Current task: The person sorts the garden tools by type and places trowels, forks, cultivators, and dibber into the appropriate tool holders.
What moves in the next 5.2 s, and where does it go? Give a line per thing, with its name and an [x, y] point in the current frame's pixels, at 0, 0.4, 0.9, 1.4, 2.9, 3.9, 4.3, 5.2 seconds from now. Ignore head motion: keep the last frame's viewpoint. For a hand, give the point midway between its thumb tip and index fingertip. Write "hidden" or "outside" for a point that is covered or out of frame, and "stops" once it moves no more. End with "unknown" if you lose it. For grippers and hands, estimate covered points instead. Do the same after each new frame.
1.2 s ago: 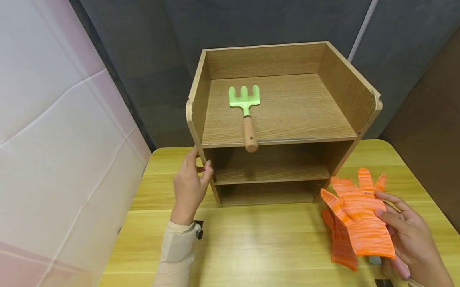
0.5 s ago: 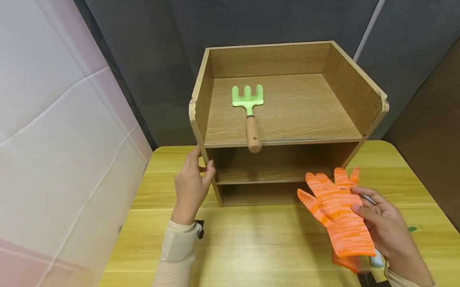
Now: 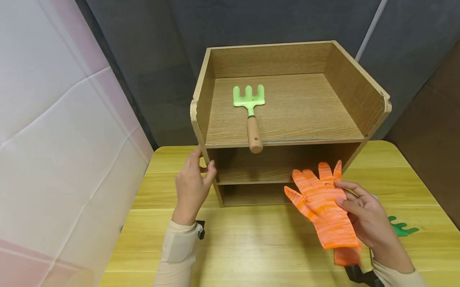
orange knit glove: [324, 205] [312, 197] [301, 189] [286, 178] [253, 165] [249, 166] [252, 165] [254, 165]
right hand: [326, 191] [313, 184] [302, 177] [288, 165] [256, 153] [253, 152] [258, 154] [268, 160]

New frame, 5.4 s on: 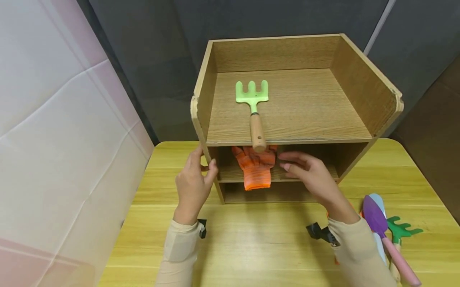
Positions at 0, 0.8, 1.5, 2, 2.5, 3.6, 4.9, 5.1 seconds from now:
right hand: [272, 161] [298, 172] [334, 183] [355, 192] [365, 207] [367, 229] [375, 237] [375, 238]

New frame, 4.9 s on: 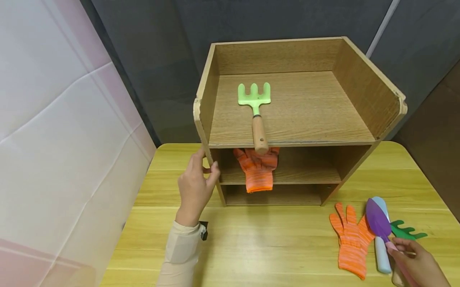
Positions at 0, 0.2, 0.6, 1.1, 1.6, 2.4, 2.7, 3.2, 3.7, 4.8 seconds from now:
purple trowel with pink handle: [385, 238] [385, 239] [385, 239] [385, 239] [386, 238] [369, 238] [358, 239] [351, 240] [340, 239] [296, 226]
right hand: [378, 240] [379, 241] [377, 240] [375, 237] [374, 236] [358, 240] [349, 242] [343, 245] [330, 243] [287, 229]

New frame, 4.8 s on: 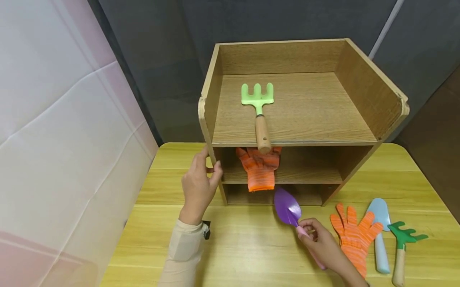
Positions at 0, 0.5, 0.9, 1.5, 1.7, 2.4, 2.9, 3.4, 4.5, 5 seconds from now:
purple trowel with pink handle: [297, 226] [285, 219] [277, 213] [268, 206] [265, 205] [257, 201] [259, 214] [257, 214] [249, 208] [250, 208]
right hand: [288, 229] [277, 223] [268, 217] [259, 208] [255, 206] [247, 201] [246, 198] [244, 198] [240, 194] [241, 194]

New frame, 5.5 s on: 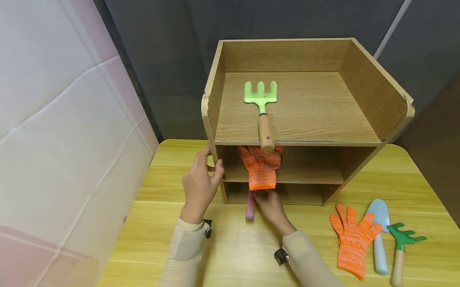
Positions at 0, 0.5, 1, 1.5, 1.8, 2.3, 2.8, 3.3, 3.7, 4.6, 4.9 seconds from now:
light blue trowel: [379, 234] [379, 234] [379, 234] [379, 234] [379, 234] [379, 234] [379, 234] [379, 234] [379, 234] [377, 213] [376, 219]
right hand: [246, 192] [254, 193] [266, 194] [282, 197] [294, 199] [310, 203] [323, 209] [335, 220] [344, 226] [348, 236] [347, 237]

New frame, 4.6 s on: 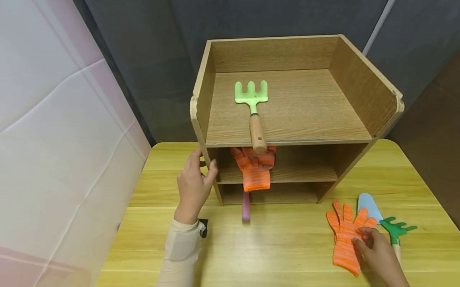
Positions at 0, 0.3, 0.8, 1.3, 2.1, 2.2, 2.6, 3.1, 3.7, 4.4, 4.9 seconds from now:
light blue trowel: [371, 212] [370, 218] [373, 224] stops
right hand: [344, 232] [343, 234] [342, 235] [342, 235] [340, 234] [340, 233] [340, 234] [340, 235] [339, 229] [337, 219] [336, 216]

